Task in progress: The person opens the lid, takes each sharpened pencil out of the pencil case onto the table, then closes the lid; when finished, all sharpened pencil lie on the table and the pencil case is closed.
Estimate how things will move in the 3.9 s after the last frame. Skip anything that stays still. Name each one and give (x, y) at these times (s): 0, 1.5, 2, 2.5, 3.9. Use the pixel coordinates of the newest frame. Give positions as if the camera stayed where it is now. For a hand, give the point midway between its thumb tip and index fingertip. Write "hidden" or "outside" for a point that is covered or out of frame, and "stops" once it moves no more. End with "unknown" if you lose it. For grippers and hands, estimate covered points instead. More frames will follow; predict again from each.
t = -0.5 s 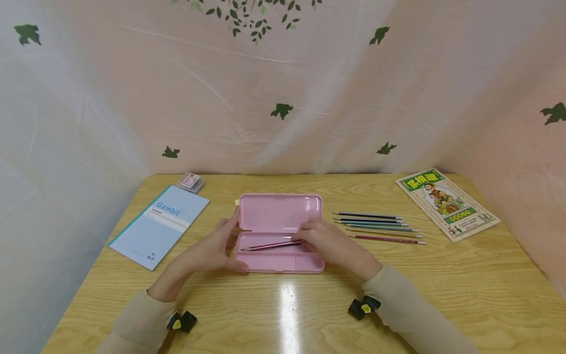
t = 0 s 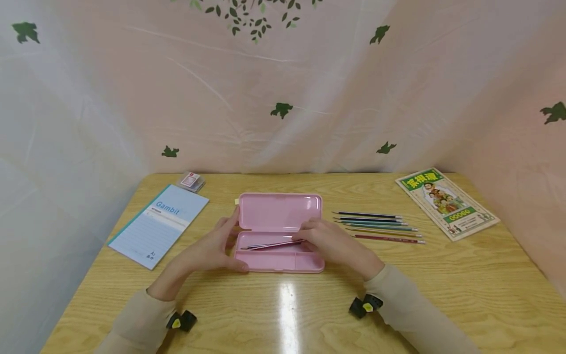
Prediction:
red pencil: (276, 244) (360, 230) (385, 236) (384, 240) (387, 250)
right hand: (297, 244) (372, 232) (401, 239) (404, 242) (400, 244)

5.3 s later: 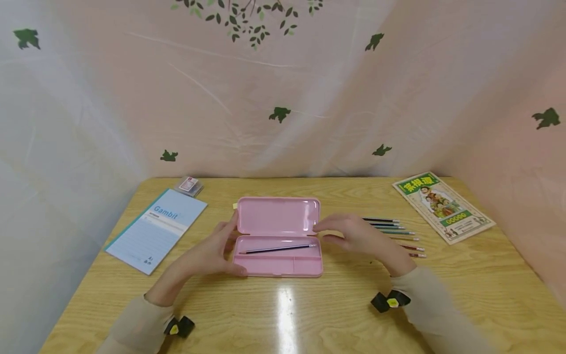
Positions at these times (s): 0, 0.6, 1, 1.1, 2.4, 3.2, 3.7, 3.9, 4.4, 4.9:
dark blue pencil: (278, 249) (278, 249) (278, 249) (277, 249) (279, 250) (282, 248) (281, 254) (286, 250) (344, 244) (385, 245)
right hand: (320, 236) (306, 248) (303, 248) (302, 251) (296, 249) (299, 247) (299, 249) (300, 247) (354, 245) (406, 255)

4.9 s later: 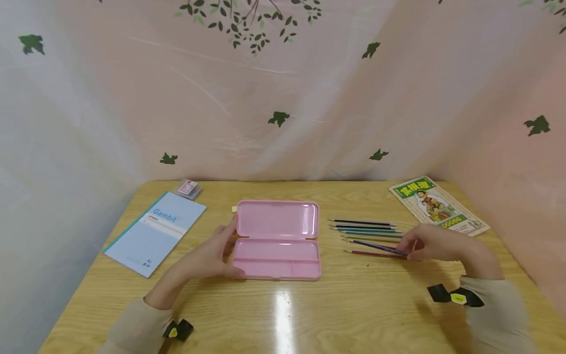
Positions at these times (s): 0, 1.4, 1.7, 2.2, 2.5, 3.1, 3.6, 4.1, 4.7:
pink pencil case: (277, 240) (277, 240) (277, 240) (277, 240) (277, 240) (276, 240) (275, 241) (276, 252) (276, 254)
left hand: (245, 241) (245, 241) (245, 241) (246, 240) (240, 235) (244, 231) (241, 229) (238, 227) (245, 243)
right hand: (402, 257) (392, 254) (392, 252) (342, 224) (322, 230) (320, 231) (319, 231) (320, 231) (315, 243)

